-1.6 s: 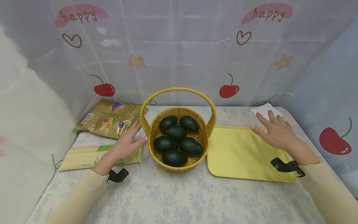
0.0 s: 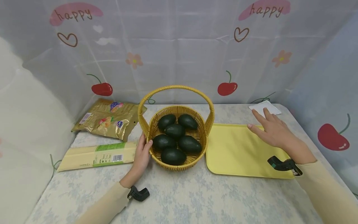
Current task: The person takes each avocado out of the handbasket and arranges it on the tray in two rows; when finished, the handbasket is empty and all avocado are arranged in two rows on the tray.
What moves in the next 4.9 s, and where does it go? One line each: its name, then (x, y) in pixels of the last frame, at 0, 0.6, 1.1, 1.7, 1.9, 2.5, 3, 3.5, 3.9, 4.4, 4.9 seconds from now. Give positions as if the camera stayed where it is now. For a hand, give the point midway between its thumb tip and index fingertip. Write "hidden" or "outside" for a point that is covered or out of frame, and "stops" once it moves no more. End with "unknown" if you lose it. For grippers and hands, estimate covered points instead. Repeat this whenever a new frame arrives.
right hand: (252, 117) (233, 127) (206, 140) (186, 144) (186, 146) (186, 146) (186, 146) (186, 146) (186, 146) (187, 142) (192, 139)

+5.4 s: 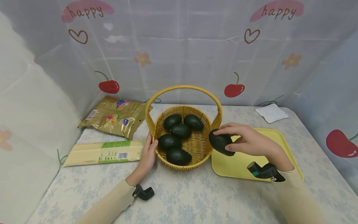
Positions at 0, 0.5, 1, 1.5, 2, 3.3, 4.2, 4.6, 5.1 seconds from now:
dark green avocado: (222, 142) (230, 135) (225, 132) (222, 132) (220, 131) stops
right hand: (221, 142) (230, 132) (224, 127) (221, 126) (220, 125) (225, 121) (233, 118) (224, 130) (197, 144)

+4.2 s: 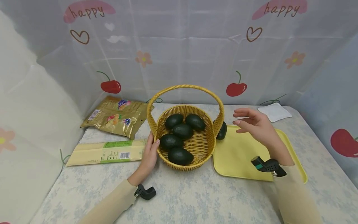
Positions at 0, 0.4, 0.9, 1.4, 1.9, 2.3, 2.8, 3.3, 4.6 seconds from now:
dark green avocado: (181, 157) (181, 157) (181, 157) (181, 157) (181, 156) (181, 157) (183, 157) (183, 156) (190, 149)
right hand: (235, 118) (226, 129) (198, 144) (180, 151) (178, 157) (178, 158) (181, 158) (182, 159) (187, 148)

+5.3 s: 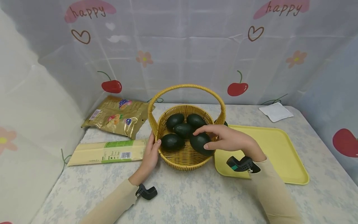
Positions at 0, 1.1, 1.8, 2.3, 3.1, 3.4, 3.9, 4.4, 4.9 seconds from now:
dark green avocado: (201, 144) (241, 137) (250, 131) stops
right hand: (200, 142) (240, 133) (250, 124) (247, 125) (247, 124) (248, 124) (251, 123) (252, 123) (249, 124)

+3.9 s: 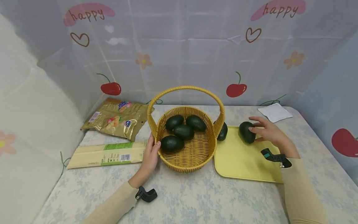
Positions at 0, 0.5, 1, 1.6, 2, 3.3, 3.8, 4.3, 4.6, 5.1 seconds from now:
right hand: (250, 123) (251, 124) (248, 124) (251, 123) (247, 124) (251, 123) (260, 118) (241, 127) (226, 134) (197, 138)

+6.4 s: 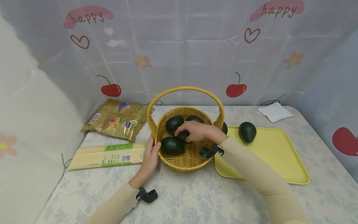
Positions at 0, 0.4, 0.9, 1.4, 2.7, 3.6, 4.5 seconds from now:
dark green avocado: (184, 134) (188, 139) (188, 140) (188, 141) (195, 145) (234, 153) (277, 140)
right hand: (182, 138) (183, 141) (185, 141) (185, 142) (192, 146) (233, 155) (276, 138)

